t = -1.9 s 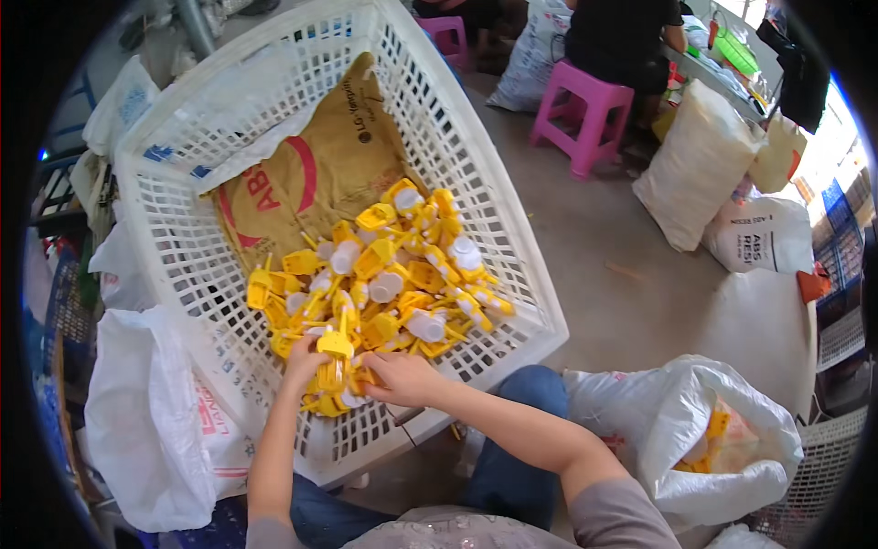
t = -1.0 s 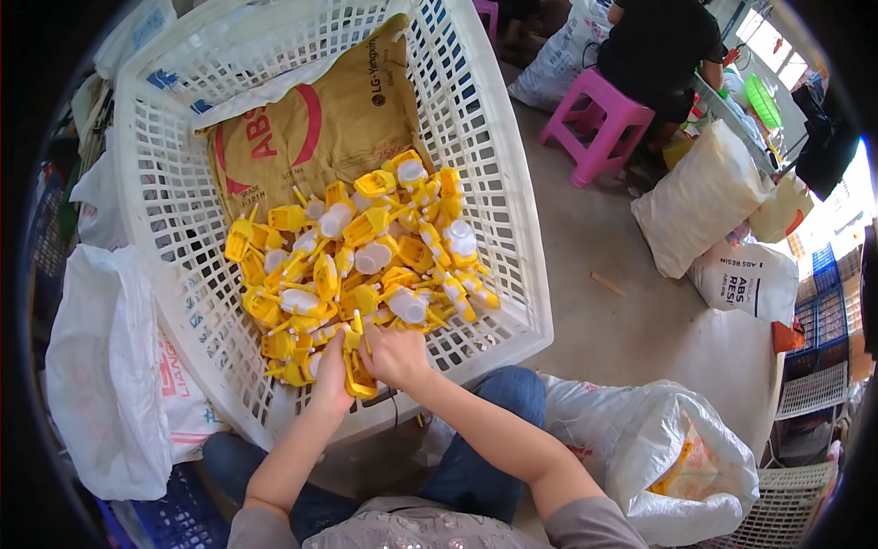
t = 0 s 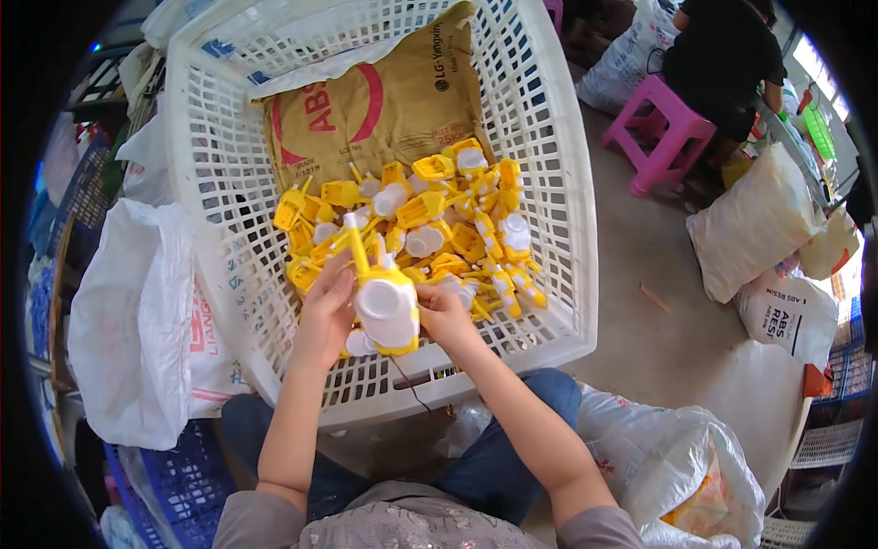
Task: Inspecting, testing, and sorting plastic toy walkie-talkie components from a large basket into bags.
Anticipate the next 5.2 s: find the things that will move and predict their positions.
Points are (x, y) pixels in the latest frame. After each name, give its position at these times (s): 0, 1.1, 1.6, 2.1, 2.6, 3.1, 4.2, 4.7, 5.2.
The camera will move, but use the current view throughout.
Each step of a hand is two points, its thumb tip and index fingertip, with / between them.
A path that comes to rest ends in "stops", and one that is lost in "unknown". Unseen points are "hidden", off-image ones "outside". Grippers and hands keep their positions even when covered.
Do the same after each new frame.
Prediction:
yellow and white toy walkie-talkie: (386, 307) (398, 342) (391, 326) (402, 345) (406, 348) (406, 354) (393, 311) (394, 299) (391, 318)
left hand: (341, 269)/(346, 247) (364, 320)/(391, 307) (357, 312)/(384, 299) (370, 327)/(396, 313) (370, 329)/(401, 316) (367, 331)/(407, 323) (342, 299)/(371, 278) (384, 308)/(385, 285) (330, 307)/(360, 270)
right hand: (405, 296)/(397, 291) (414, 287)/(409, 294) (412, 286)/(423, 263) (416, 289)/(410, 289) (417, 284)/(410, 285) (412, 295)/(411, 298) (395, 310)/(395, 282) (394, 313)/(413, 256) (402, 315)/(398, 265)

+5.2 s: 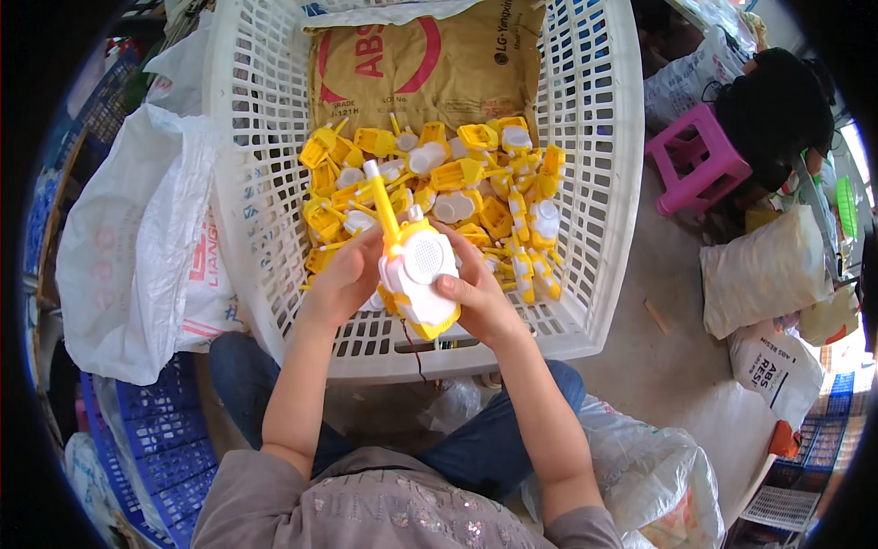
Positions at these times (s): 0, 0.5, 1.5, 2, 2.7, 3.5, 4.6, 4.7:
yellow and white toy walkie-talkie: (421, 279) (410, 283) (390, 274) (320, 317) (69, 280) hidden hidden hidden
yellow wired battery test pack: hidden hidden hidden hidden (404, 342) (635, 104) (507, 137) (507, 141)
left hand: (361, 255)/(394, 222) (358, 281)/(401, 246) (348, 252)/(374, 238) (260, 295)/(336, 266) (75, 303)/(50, 282) (351, 146)/(330, 126) (372, 152)/(356, 147) (375, 154)/(367, 156)
right hand: (439, 278)/(435, 225) (431, 281)/(432, 233) (393, 317)/(415, 271) (359, 356)/(340, 327) (410, 346)/(407, 332) (643, 75)/(623, 61) (511, 140)/(506, 135) (514, 148)/(509, 143)

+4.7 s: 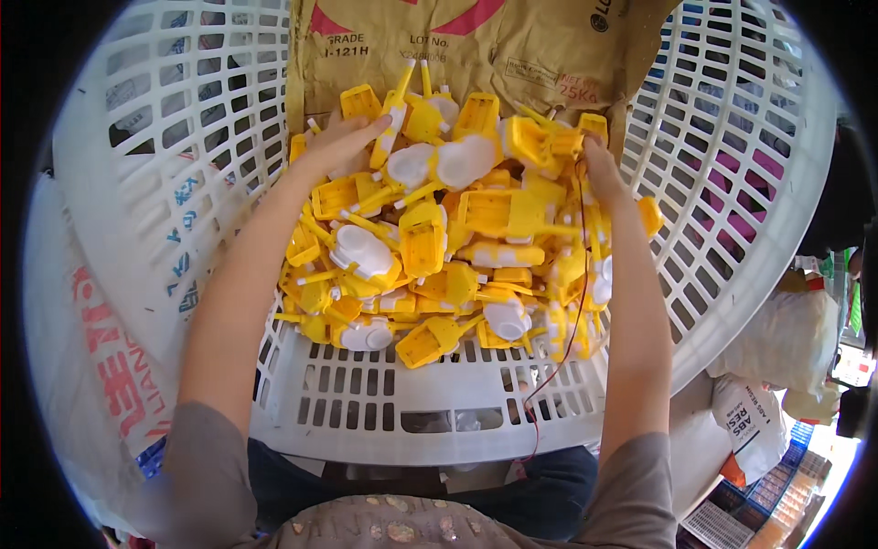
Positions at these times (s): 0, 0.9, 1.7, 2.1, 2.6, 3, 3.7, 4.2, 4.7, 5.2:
yellow wired battery test pack: (576, 136) (504, 123) (495, 214) (494, 309) (557, 307) (606, 146) (571, 124) (546, 163) (559, 212) (413, 325)
pile of yellow and white toy walkie-talkies: (453, 222) (441, 228) (445, 258) (450, 279) (437, 312) (448, 283) (452, 283) (457, 289) (453, 307) (438, 324)
left hand: (387, 124)/(372, 118) (364, 78)/(371, 108) (402, 156)/(415, 175) (437, 263)/(434, 262) (359, 423)/(370, 357) (402, 133)/(395, 129) (475, 131)/(461, 133) (504, 144)/(494, 167) (501, 216)/(487, 233) (343, 393)/(328, 353)
right hand: (584, 150)/(577, 139) (507, 131)/(507, 114) (482, 211)/(484, 208) (477, 307)/(482, 297) (555, 313)/(556, 291) (612, 131)/(603, 132) (587, 114)/(572, 132) (567, 153)/(554, 162) (567, 206)/(537, 213) (421, 320)/(427, 333)

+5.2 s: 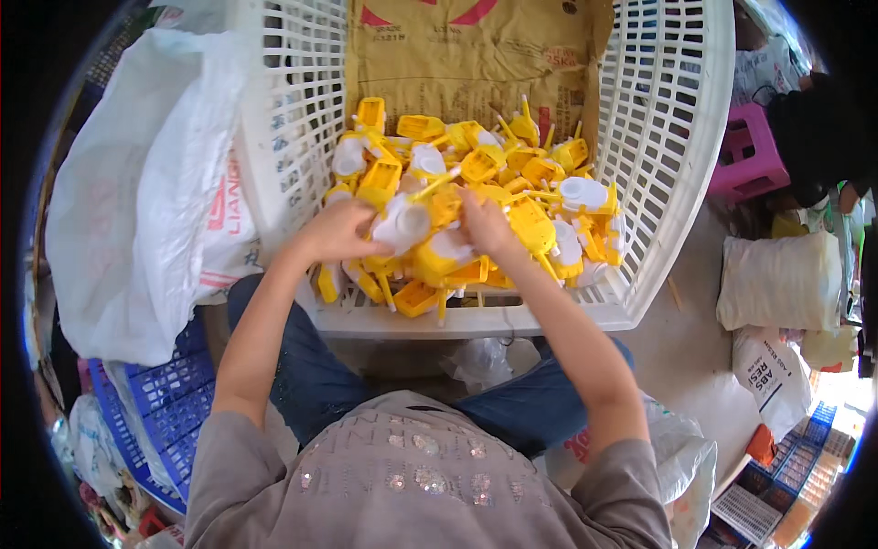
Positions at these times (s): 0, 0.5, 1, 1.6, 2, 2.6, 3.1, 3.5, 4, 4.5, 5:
yellow wired battery test pack: (447, 206) (491, 236) (556, 262) (542, 320) (542, 320) (542, 320) (543, 273) (451, 343) (400, 373) (401, 355) (374, 318)
yellow and white toy walkie-talkie: (399, 225) (343, 263) (380, 281) (445, 320) (405, 359) (396, 356) (394, 352) (367, 319) (393, 358) (393, 342) (381, 316)
left hand: (389, 251)/(379, 229) (332, 293)/(320, 283) (376, 327)/(369, 311) (414, 354)/(401, 308) (376, 304)/(424, 302) (341, 297)/(403, 298) (353, 311)/(400, 300) (330, 277)/(374, 271) (375, 300)/(415, 293) (387, 299)/(413, 279) (352, 271)/(384, 259)
right hand: (454, 195)/(458, 220) (506, 233)/(497, 217) (545, 259)/(578, 238) (479, 312)/(479, 267) (449, 317)/(461, 270) (426, 383)/(433, 353) (527, 284)/(555, 265) (476, 322)/(451, 310) (407, 363)/(424, 356) (402, 351)/(406, 338) (377, 303)/(384, 285)

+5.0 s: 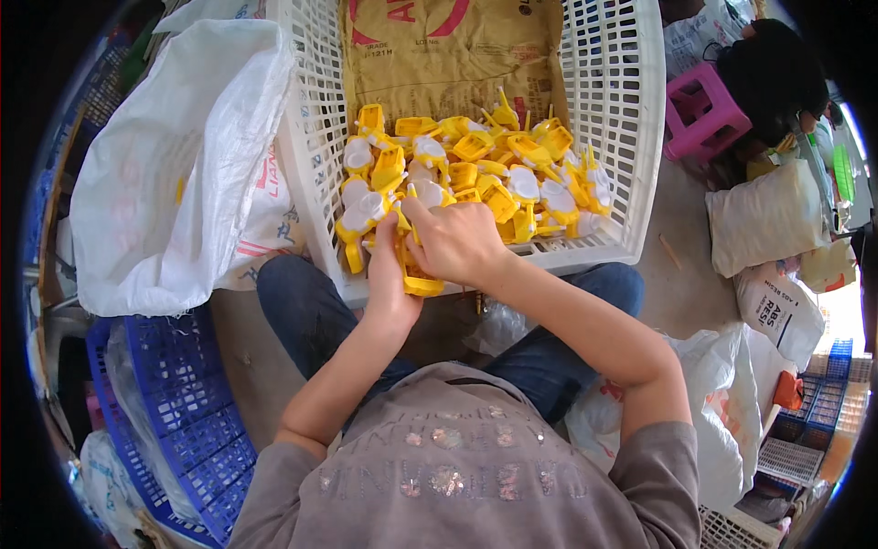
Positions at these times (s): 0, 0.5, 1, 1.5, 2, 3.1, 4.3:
yellow wired battery test pack: (410, 253) (410, 260) hidden hidden hidden hidden (522, 245)
yellow and white toy walkie-talkie: (416, 253) (413, 250) (501, 258) (471, 326) (449, 313) (392, 289) hidden
yellow and white toy walkie-talkie: hidden hidden hidden (421, 226) (421, 226) (421, 226) (423, 206)
left hand: (387, 216)/(411, 210) (389, 201)/(411, 194) (412, 258)/(452, 204) (428, 340)/(480, 281) (403, 307)/(460, 270) (279, 288)/(417, 214) (435, 249)/(423, 205)
right hand: (413, 235)/(419, 217) (420, 253)/(424, 227) (488, 260)/(450, 265) (504, 247)/(491, 241) (522, 313)/(550, 224) (449, 331)/(424, 261) (531, 245)/(525, 229)

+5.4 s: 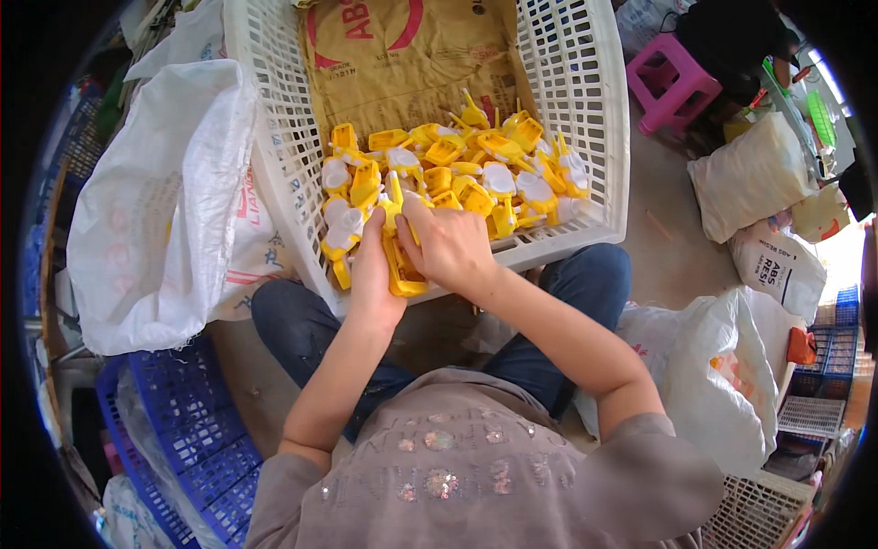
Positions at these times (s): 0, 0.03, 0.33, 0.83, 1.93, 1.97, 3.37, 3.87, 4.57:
yellow wired battery test pack: (409, 247) (407, 247) (392, 242) (485, 184) hidden hidden (431, 243) (405, 277) (415, 274)
yellow and white toy walkie-talkie: (402, 250) (402, 250) (390, 249) (425, 186) (410, 270) (401, 271) hidden hidden hidden
yellow and white toy walkie-talkie: (401, 259) (401, 259) (401, 259) (401, 259) (401, 259) (401, 259) (401, 259) (374, 266) (383, 264)
left hand: (370, 210)/(394, 205) (369, 211)/(395, 205) (357, 212)/(387, 204) (337, 175)/(373, 155) (347, 266)/(400, 208) (336, 269)/(402, 203) (372, 288)/(386, 290) (356, 256)/(380, 248) (367, 229)/(400, 221)
right hand: (400, 225)/(417, 224) (399, 221)/(416, 220) (383, 223)/(399, 219) (443, 193)/(456, 162) (457, 299)/(462, 247) (474, 279)/(474, 237) (422, 242)/(426, 230) (416, 270)/(409, 269) (411, 271)/(417, 258)

